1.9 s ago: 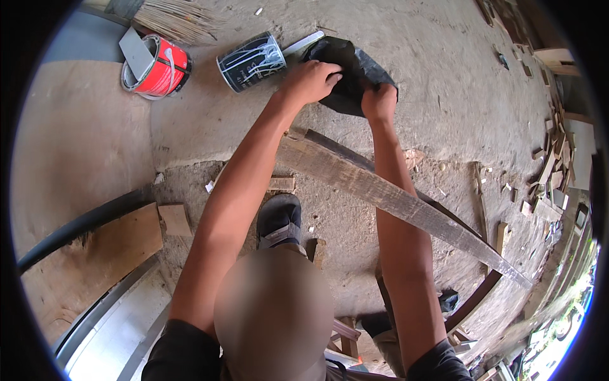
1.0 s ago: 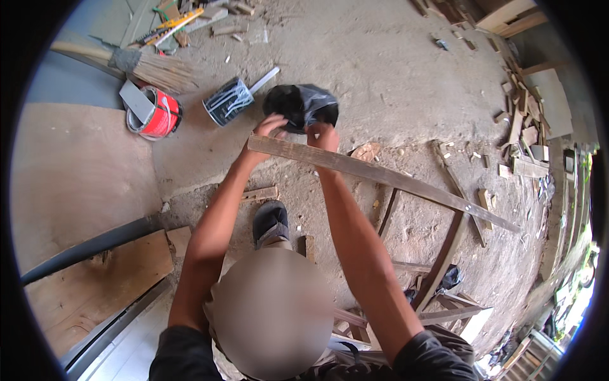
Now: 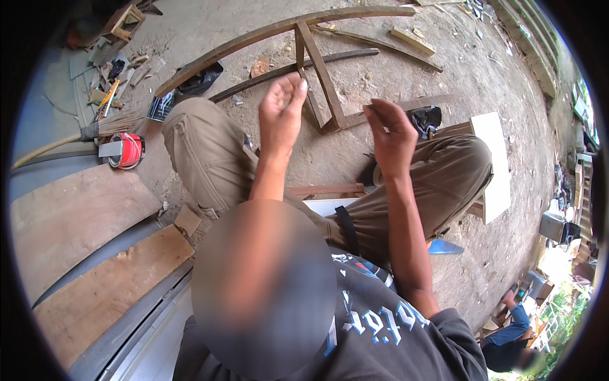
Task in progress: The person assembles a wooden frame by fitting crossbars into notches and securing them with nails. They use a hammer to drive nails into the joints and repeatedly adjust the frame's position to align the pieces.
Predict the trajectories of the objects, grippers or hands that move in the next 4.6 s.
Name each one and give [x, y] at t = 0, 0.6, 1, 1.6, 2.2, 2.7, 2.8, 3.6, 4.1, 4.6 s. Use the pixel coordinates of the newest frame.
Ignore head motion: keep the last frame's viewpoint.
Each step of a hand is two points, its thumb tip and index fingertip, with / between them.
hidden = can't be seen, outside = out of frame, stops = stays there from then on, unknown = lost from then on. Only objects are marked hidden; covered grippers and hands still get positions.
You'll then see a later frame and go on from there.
left hand: [307, 85]/[302, 78] [344, 132]/[330, 107] [345, 127]/[332, 108] [340, 127]/[328, 106] [342, 126]/[330, 105] [350, 122]/[341, 109] [350, 122]/[341, 110] [349, 123]/[340, 110] [321, 110]/[315, 100] [335, 112]/[334, 98]
right hand: [369, 110]/[374, 102] [349, 116]/[349, 109] [351, 115]/[351, 108] [350, 111]/[352, 105] [348, 109]/[348, 102] [350, 108]/[350, 101] [349, 109]/[350, 101] stops

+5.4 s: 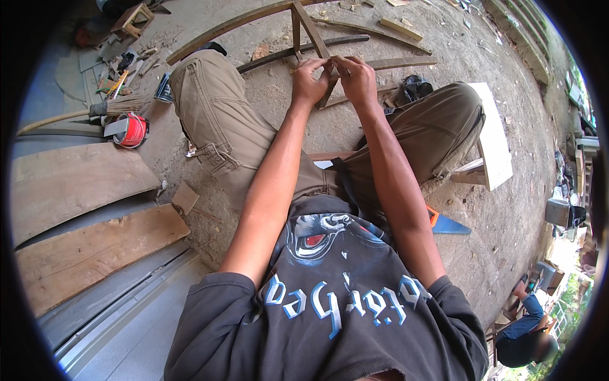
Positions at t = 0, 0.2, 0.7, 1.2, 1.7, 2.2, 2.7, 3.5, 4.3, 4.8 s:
claw hammer with wooden handle: hidden hidden hidden hidden [427, 122] [426, 126] [424, 111] [436, 68] [374, 57] [350, 55]
left hand: [330, 68]/[330, 60] [332, 69]/[331, 64] [335, 69]/[332, 65] [334, 70]/[331, 67] [334, 77]/[332, 73] [325, 86]/[324, 82] [332, 81]/[332, 76] [332, 70]/[331, 67] [328, 74]/[329, 64] [333, 76]/[334, 68]
right hand: [340, 65]/[334, 57] [339, 65]/[334, 57] [348, 69]/[346, 60] [385, 61]/[390, 55] [404, 114]/[404, 116] [419, 131]/[425, 135] [416, 113]/[419, 124] [430, 75]/[428, 88] [363, 77]/[375, 83] [352, 77]/[365, 71]

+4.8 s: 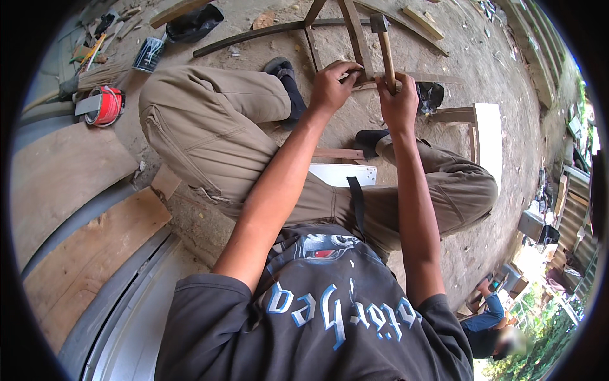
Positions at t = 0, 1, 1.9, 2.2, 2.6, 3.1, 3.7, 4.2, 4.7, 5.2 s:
claw hammer with wooden handle: [387, 59] [398, 61] [407, 114] [402, 113] stops
small metal nail: [350, 74] [324, 131] [323, 120] [323, 118] [327, 68] [357, 69] [368, 68] [369, 68] [369, 68] [366, 64]
left hand: [357, 73]/[359, 65] [323, 64]/[322, 60] [317, 141]/[317, 137] [318, 124]/[315, 120] [321, 77]/[319, 74] [354, 77]/[354, 72] [362, 76]/[364, 71] [362, 74]/[364, 69] [364, 72]/[365, 68] [357, 63]/[356, 60]
right hand: [378, 80]/[393, 76] [387, 79]/[402, 79] [395, 114]/[392, 125] [390, 113]/[387, 122] [392, 102]/[389, 112] [394, 106]/[393, 117] [391, 105]/[391, 115] [389, 106]/[389, 116] [389, 104]/[389, 114] [393, 100]/[390, 112]

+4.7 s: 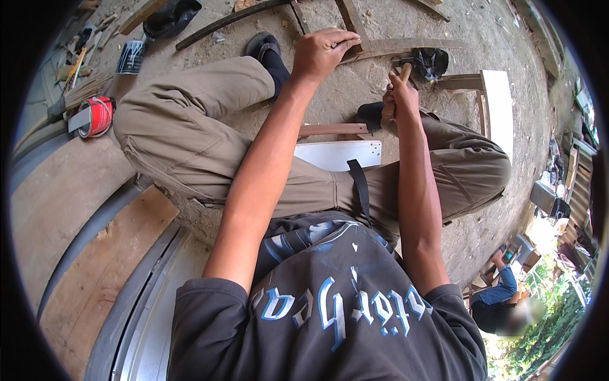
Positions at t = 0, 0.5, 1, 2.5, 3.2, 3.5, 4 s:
wooden chair frame: [348, 14] [348, 14] outside outside outside stops
claw hammer with wooden handle: [401, 80] [403, 79] [403, 64] [394, 57] [400, 60] stops
small metal nail: [360, 38] [355, 34] [387, 29] [407, 55] [403, 52] [402, 55] [394, 45]
left hand: [358, 42]/[358, 38] [348, 33]/[346, 30] [343, 19]/[340, 15] [356, 40]/[356, 32] [360, 45]/[359, 40] [362, 49]/[362, 43] [359, 45]/[358, 39]
right hand: [389, 74]/[391, 85] [394, 70]/[392, 82] [392, 42]/[382, 52] [375, 38]/[373, 47] [380, 40]/[380, 55] [379, 41]/[383, 55] [384, 42]/[384, 56]

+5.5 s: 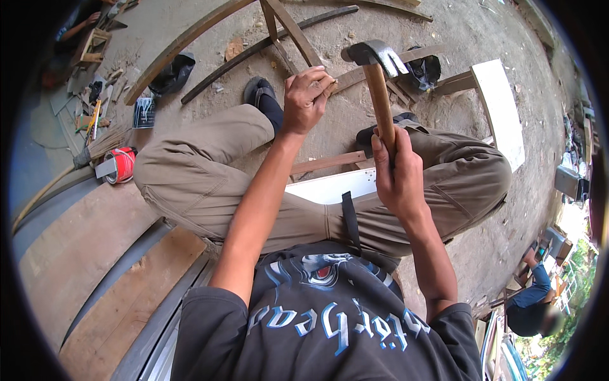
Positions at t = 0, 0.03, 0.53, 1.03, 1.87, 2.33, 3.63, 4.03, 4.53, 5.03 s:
claw hammer with wooden handle: [380, 100] [378, 102] [368, 109] [370, 111] [375, 107] [380, 107] [365, 119] [407, 111] [365, 119] [384, 112]
left hand: [334, 88]/[333, 83] [334, 88]/[333, 83] [333, 88]/[332, 82] [333, 88]/[332, 82] [335, 88]/[332, 83] [320, 81]/[317, 70] [329, 53]/[325, 55] stops
right hand: [373, 145]/[381, 132] [372, 145]/[379, 132] [367, 149]/[374, 140] [368, 148]/[374, 141] [367, 143]/[375, 139] [372, 142]/[374, 139] [364, 151]/[369, 144] [379, 148]/[382, 139] [370, 151]/[374, 144] [372, 149]/[378, 143]

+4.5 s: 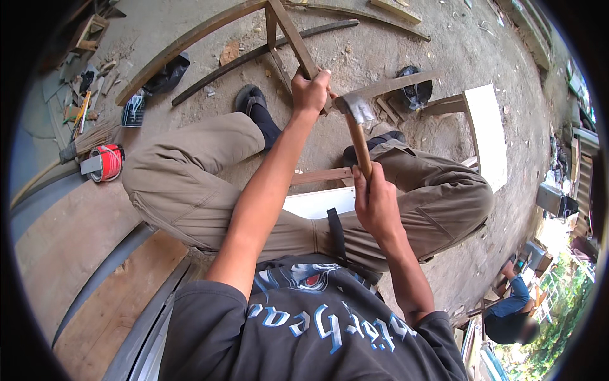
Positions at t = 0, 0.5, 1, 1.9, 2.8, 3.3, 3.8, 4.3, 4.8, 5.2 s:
claw hammer with wooden handle: [359, 141] [377, 135] [361, 140] [416, 152] [376, 140] [365, 142] [409, 127] [361, 138] [362, 140] [367, 142]
left hand: [327, 69]/[323, 71] [327, 69]/[325, 73] [328, 70]/[325, 73] [302, 55]/[318, 72] [308, 57]/[319, 72] [310, 58]/[322, 74] [310, 57]/[321, 73] [308, 57]/[319, 71] [317, 48]/[322, 58] [317, 50]/[323, 61]
right hand: [361, 172]/[365, 166] [363, 171]/[369, 165] [358, 171]/[362, 167] [373, 174]/[373, 170] [361, 174]/[365, 172] [365, 174]/[366, 172] [378, 168]/[379, 168] [358, 170]/[364, 175] [356, 167]/[360, 175] [366, 167]/[366, 175]

